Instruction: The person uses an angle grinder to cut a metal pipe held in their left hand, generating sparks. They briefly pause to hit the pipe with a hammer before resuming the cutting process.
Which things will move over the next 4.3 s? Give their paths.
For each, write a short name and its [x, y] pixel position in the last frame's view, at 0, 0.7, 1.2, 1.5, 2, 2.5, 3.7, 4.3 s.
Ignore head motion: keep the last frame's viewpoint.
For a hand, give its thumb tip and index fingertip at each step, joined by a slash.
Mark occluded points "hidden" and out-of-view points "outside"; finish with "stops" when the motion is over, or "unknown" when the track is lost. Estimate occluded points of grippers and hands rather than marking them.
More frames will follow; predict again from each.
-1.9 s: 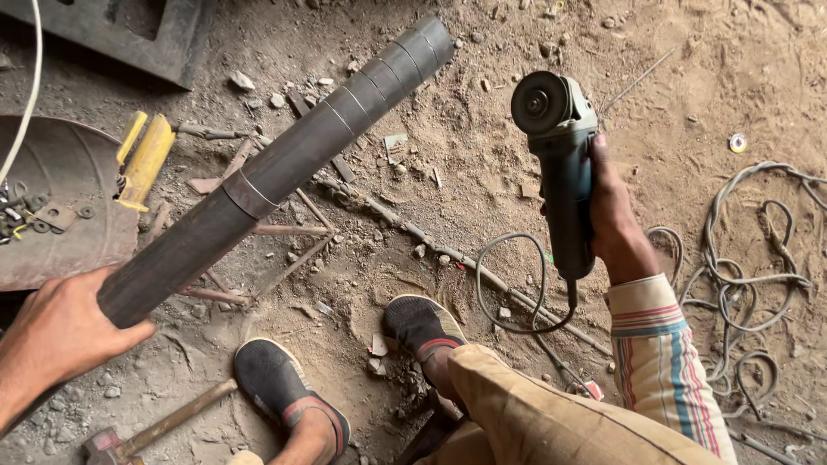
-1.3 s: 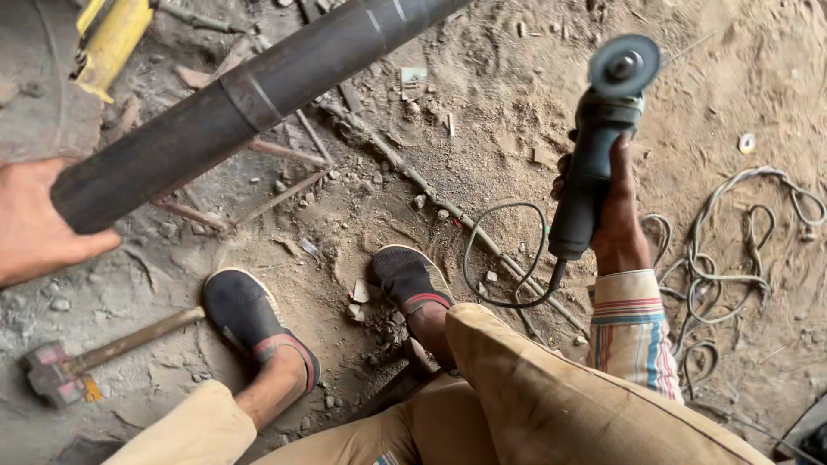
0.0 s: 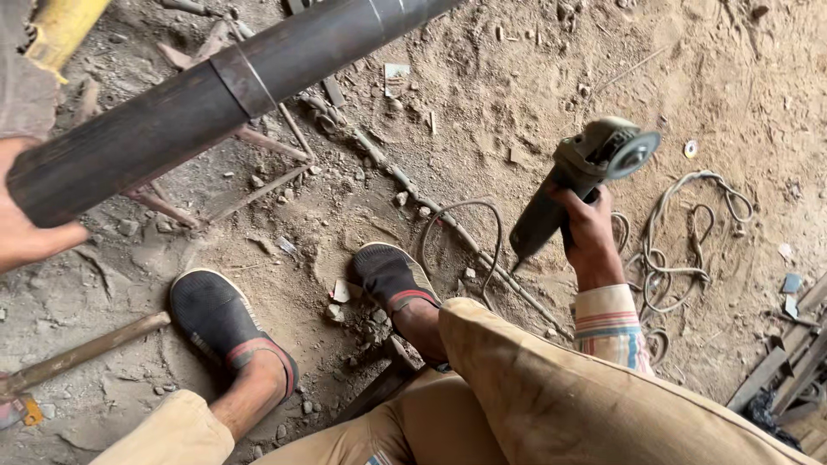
corded angle grinder: [572, 181] [563, 163] [556, 155] [543, 151] [551, 148] stops
wooden-handled hammer: [65, 360] [65, 360] [65, 360] [65, 360] [65, 360] [58, 362] [545, 99] [532, 65]
left hand: [107, 218]/[82, 163] [122, 218]/[101, 163] [107, 226]/[80, 180] [83, 239]/[52, 187] [147, 291]/[137, 270] [75, 371]/[64, 318] [301, 183]/[309, 153] [112, 218]/[89, 186]
right hand: [551, 188]/[559, 171] [544, 158]/[562, 149] [531, 150]/[557, 140] [523, 146]/[550, 151] [467, 172]/[473, 165] [389, 207]/[390, 200] [540, 99]/[528, 96] [527, 70]/[537, 54]

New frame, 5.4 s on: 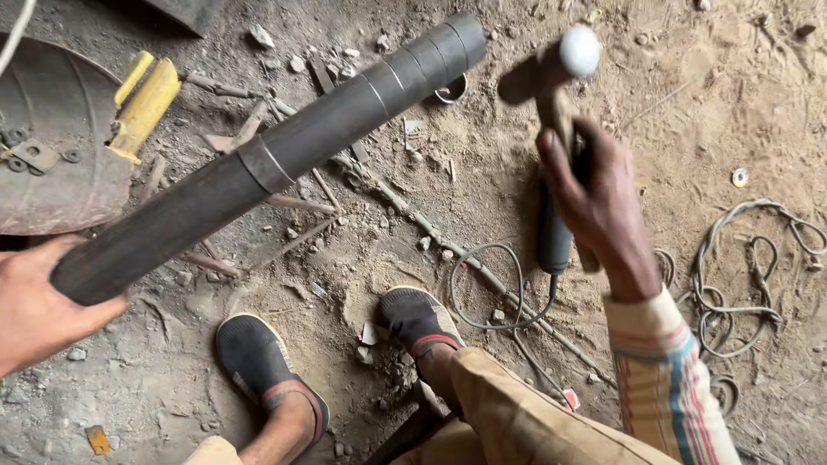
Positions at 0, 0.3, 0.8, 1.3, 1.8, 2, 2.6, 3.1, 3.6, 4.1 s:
long dark steel pipe: [252, 174] [249, 168] [146, 203] [198, 180] [275, 169] [263, 176] [239, 192] [255, 184] [268, 175] [267, 174]
wooden-handled hammer: [562, 136] [518, 240] [469, 269] [456, 267] [476, 273] stops
flat metal strip: [326, 85] [326, 85] [326, 85] [326, 85] [326, 85] [326, 85] [326, 85] [348, 163] [476, 117] [474, 133]
short steel pipe ring: [450, 88] [450, 88] [450, 88] [450, 88] [450, 88] [450, 88] [450, 88] [450, 88] [450, 88] [475, 101]
left hand: [123, 296]/[101, 260] [128, 289]/[100, 263] [87, 330]/[74, 288] [94, 311]/[92, 277] [174, 277]/[127, 219] [168, 276]/[130, 236] [116, 283]/[87, 253] [119, 288]/[79, 257] [135, 290]/[94, 244] [143, 286]/[102, 250]
right hand: [542, 142]/[548, 143] [503, 239]/[505, 240] [460, 272]/[464, 272] [467, 259]/[461, 261] [498, 227]/[504, 211] [426, 232]/[423, 213] [297, 164]/[318, 127] [359, 165]/[362, 151] [509, 137]/[497, 147] [499, 148]/[484, 152]

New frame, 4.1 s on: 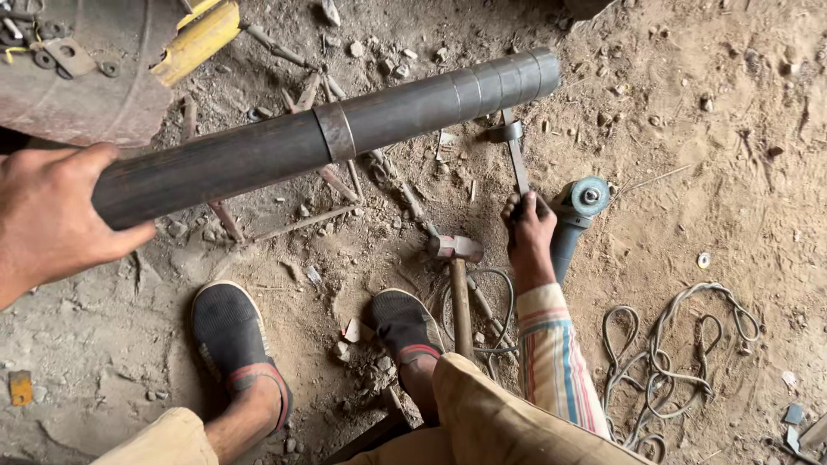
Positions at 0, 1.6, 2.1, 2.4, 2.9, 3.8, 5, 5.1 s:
long dark steel pipe: [297, 143] hidden outside outside outside outside [263, 170] [260, 174]
corded angle grinder: [572, 226] hidden hidden hidden hidden hidden [560, 259] [557, 266]
flat metal strip: [517, 159] outside outside outside outside hidden [482, 263] [482, 263]
short steel pipe ring: [512, 130] outside outside outside hidden hidden hidden hidden

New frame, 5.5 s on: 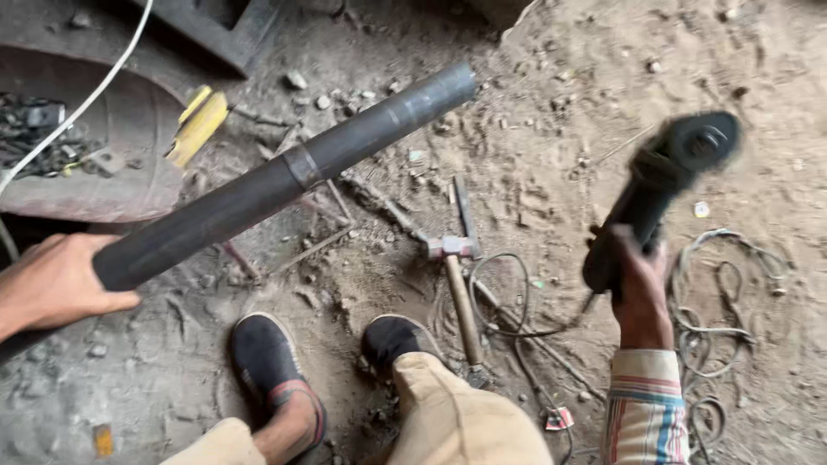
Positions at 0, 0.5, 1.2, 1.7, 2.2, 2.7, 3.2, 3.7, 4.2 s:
long dark steel pipe: [271, 185] [268, 185] [269, 187] [279, 183] [287, 181] stops
corded angle grinder: [650, 196] [600, 256] [604, 261] [564, 219] [529, 132] stops
left hand: [133, 303]/[125, 256] [137, 301]/[127, 253] [139, 299]/[129, 253] [147, 291]/[120, 237] [153, 288]/[133, 241] [155, 286]/[135, 242] [154, 285]/[131, 246] [156, 288]/[138, 247] [158, 293]/[149, 257]
right hand: [593, 226]/[605, 211] [629, 260]/[590, 237] [651, 265]/[595, 251] [543, 221]/[554, 212] [504, 145]/[524, 128] stops

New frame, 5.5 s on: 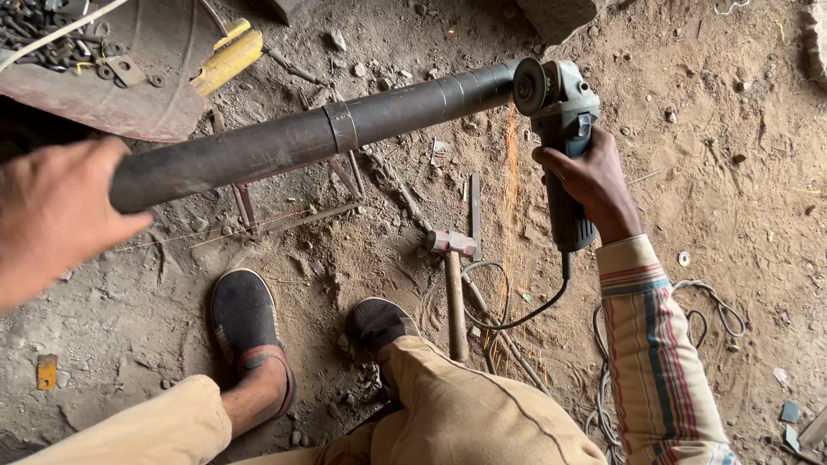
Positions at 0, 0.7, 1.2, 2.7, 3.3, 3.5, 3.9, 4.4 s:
left hand: [156, 219]/[127, 162] [141, 226]/[131, 182] [151, 216]/[121, 167] [149, 220]/[131, 168] [142, 220]/[125, 173] [142, 221]/[127, 173] [147, 232]/[141, 178] [153, 218]/[131, 166]

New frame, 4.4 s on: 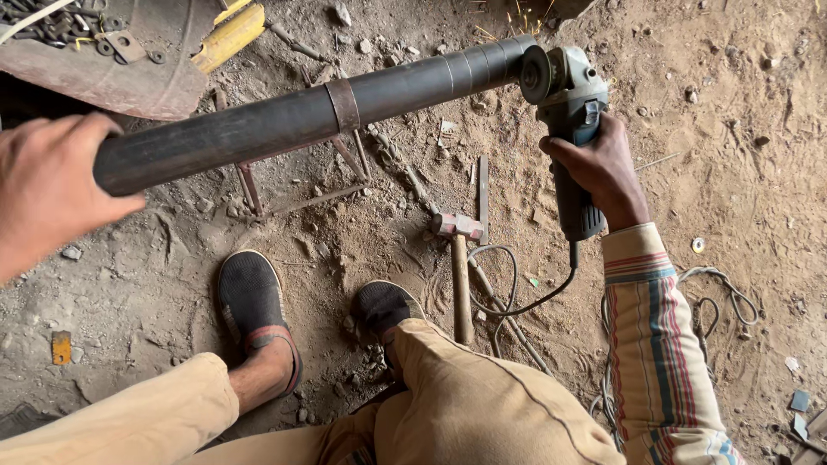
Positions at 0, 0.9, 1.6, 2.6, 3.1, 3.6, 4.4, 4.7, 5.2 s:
left hand: [156, 192]/[133, 138] [152, 208]/[143, 141] [130, 182]/[118, 146] [142, 185]/[127, 138] [151, 189]/[139, 142] [147, 194]/[136, 143] [151, 201]/[142, 140] [152, 203]/[143, 146] [154, 206]/[147, 148]
right hand: [545, 145]/[586, 121] [554, 149]/[576, 135] [550, 142]/[589, 118] [549, 144]/[585, 118] [546, 144]/[584, 119] [544, 142]/[588, 114] [546, 144]/[578, 122] [546, 138]/[571, 120] [544, 134]/[568, 116]

